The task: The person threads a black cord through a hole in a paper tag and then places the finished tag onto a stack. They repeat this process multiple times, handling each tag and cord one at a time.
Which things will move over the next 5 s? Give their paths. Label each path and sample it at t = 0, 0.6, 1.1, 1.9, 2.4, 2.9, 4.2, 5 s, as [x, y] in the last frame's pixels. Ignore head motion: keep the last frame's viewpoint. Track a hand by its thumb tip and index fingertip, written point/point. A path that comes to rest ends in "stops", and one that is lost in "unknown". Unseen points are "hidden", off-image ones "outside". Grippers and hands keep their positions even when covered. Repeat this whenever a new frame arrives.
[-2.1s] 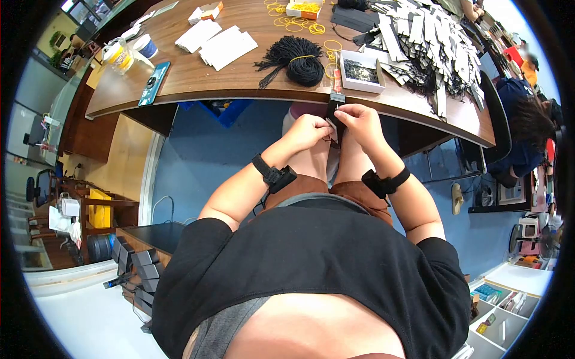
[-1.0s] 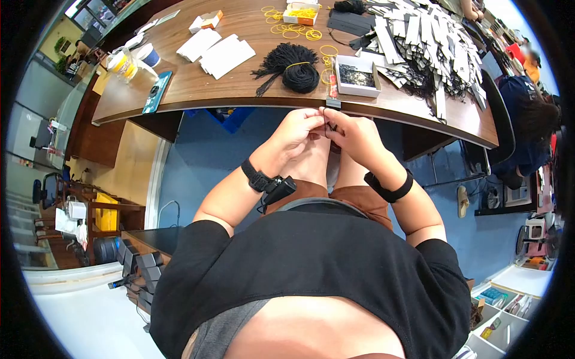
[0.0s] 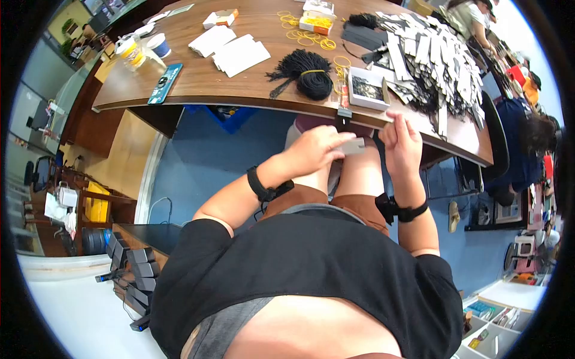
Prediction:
grey and black paper tag: [350, 146] [426, 51] hidden hidden hidden hidden hidden hidden
grey and black paper tag: hidden hidden [304, 65] [340, 140] [334, 129] [335, 128] hidden [341, 126]
black cord: hidden hidden hidden hidden hidden [326, 94] [353, 119] [344, 108]
left hand: [341, 155]/[354, 136] [251, 67]/[247, 61] [293, 84]/[288, 70] [335, 137]/[333, 137] [331, 125]/[325, 125] [324, 115]/[328, 126] [355, 122]/[360, 127] [342, 114]/[343, 114]
right hand: [400, 119]/[389, 117] [432, 73]/[444, 73] [360, 119]/[362, 109] [345, 135]/[346, 134] [327, 94]/[330, 89] [325, 86]/[328, 86] [361, 108]/[355, 109] [371, 92]/[371, 91]

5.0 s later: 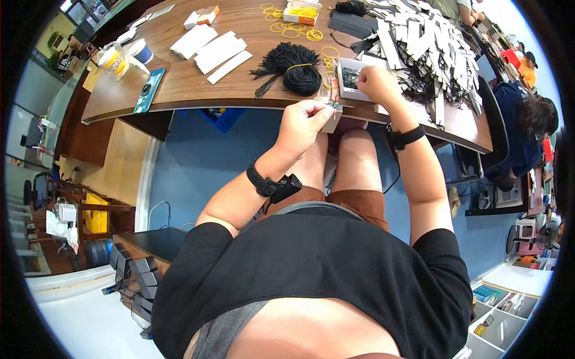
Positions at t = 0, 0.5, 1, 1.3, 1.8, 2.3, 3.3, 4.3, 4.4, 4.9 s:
black cord: [333, 105] [331, 104] [334, 103] [341, 105] [342, 104] [334, 107] [344, 116] [338, 127] [341, 130] [347, 126]
left hand: [331, 111]/[333, 111] [328, 110]/[330, 106] [329, 108]/[332, 103] [335, 110]/[338, 105] [335, 111]/[339, 105] [331, 111]/[334, 108] [338, 122]/[340, 120] [339, 136]/[338, 131] [338, 136]/[338, 132] [341, 131]/[345, 128]
right hand: [362, 83]/[363, 82] [359, 77]/[360, 76] [364, 83]/[365, 89] [361, 93]/[354, 96] [356, 97]/[353, 102] [340, 107]/[337, 102] [353, 122]/[351, 112] [346, 129]/[346, 125] [346, 133]/[347, 130] [353, 129]/[349, 138]

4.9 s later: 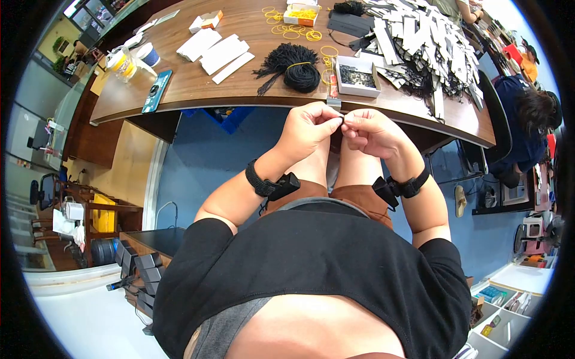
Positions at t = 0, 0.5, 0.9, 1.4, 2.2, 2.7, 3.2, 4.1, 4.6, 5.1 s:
black cord: [342, 117] [335, 113] [337, 110] [338, 107] [355, 114] [353, 111] [344, 106] [348, 113] [346, 114] [346, 118]
left hand: [337, 122]/[341, 119] [336, 118]/[337, 114] [333, 112]/[334, 115] [331, 110]/[336, 109] [348, 119]/[353, 114] [344, 114]/[346, 112] [339, 108]/[341, 108] [338, 111]/[340, 113] [335, 109]/[337, 113] [335, 113]/[336, 116]
right hand: [349, 119]/[345, 128] [343, 116]/[342, 115] [341, 115]/[344, 112] [343, 115]/[344, 107] [360, 118]/[363, 116] [362, 115]/[359, 104] [363, 113]/[365, 98] [370, 114]/[358, 112] [348, 123]/[345, 119] [351, 126]/[352, 125]

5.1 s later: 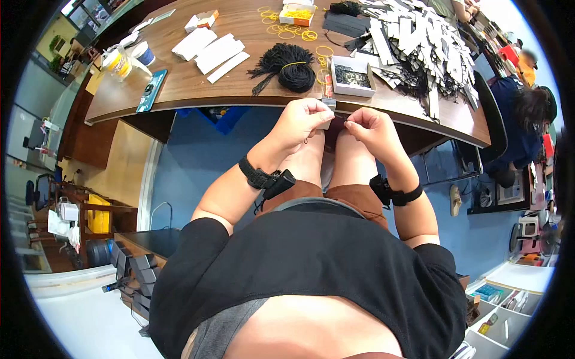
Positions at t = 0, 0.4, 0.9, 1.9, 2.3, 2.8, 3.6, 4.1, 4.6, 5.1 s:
black cord: [341, 118] [343, 115] [346, 114] [346, 125] [344, 120] [338, 121] [334, 122] [328, 127] [327, 119] [324, 122]
left hand: [330, 112]/[331, 115] [338, 115]/[341, 116] [335, 115]/[337, 118] [331, 125]/[331, 120] [332, 114]/[332, 120] [332, 115]/[332, 119] [321, 130]/[319, 126] [319, 113]/[321, 113] [325, 122]/[330, 124] [325, 124]/[328, 129]
right hand: [346, 126]/[347, 125] [349, 118]/[350, 118] [355, 118]/[356, 118] [356, 126]/[356, 127] [357, 126]/[356, 124] [338, 122]/[340, 120] [348, 110]/[347, 110] [339, 127]/[338, 129] [335, 116]/[333, 109] [332, 119]/[330, 109]

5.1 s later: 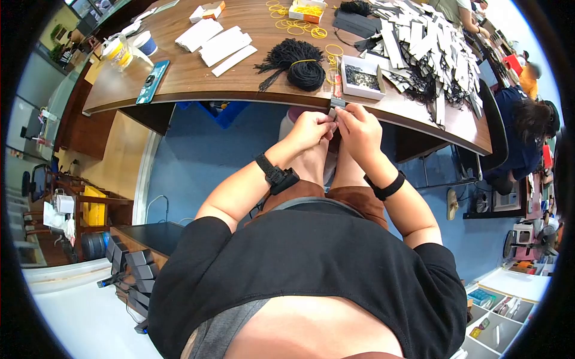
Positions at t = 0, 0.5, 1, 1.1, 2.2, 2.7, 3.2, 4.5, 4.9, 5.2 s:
grey and black paper tag: [332, 114] [331, 117] [330, 121] [335, 119] [350, 128] [340, 132] [331, 137] hidden hidden hidden
grey and black paper tag: hidden hidden hidden hidden hidden hidden hidden [279, 53] [335, 134] [330, 123]
black cord: [332, 123] [328, 124] [326, 134] [325, 133] [341, 124] [353, 122] [367, 121] hidden hidden hidden
left hand: [333, 125]/[336, 130] [331, 127]/[336, 129] [329, 133]/[330, 137] [328, 136]/[329, 140] [329, 124]/[330, 131] [326, 118]/[339, 121] [333, 135]/[338, 134] [268, 75]/[257, 69] [326, 131]/[323, 125] [328, 116]/[323, 116]
right hand: [341, 121]/[340, 111] [339, 118]/[342, 113] [341, 121]/[344, 118] [336, 133]/[338, 130] [367, 124]/[354, 105] [343, 123]/[343, 115] [400, 97]/[391, 97] [359, 112]/[359, 99] [335, 126]/[336, 130] [340, 122]/[348, 125]

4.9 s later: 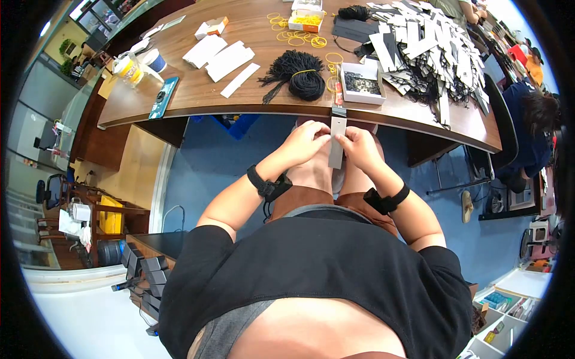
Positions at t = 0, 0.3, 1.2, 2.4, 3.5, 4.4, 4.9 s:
grey and black paper tag: [337, 142] [332, 131] hidden [337, 124] stops
black cord: hidden hidden [325, 97] [343, 134] [333, 132] [338, 136] [337, 136]
left hand: [328, 139]/[325, 133] [330, 124]/[326, 124] [304, 101]/[321, 109] [344, 148]/[345, 155] [330, 130]/[331, 144] [332, 155]/[328, 165] [330, 148]/[339, 140]
right hand: [337, 134]/[339, 137] [341, 129]/[350, 132] [318, 116]/[320, 114] [348, 122]/[338, 126] [339, 138]/[335, 143] [347, 120]/[339, 123] [348, 121]/[343, 118]

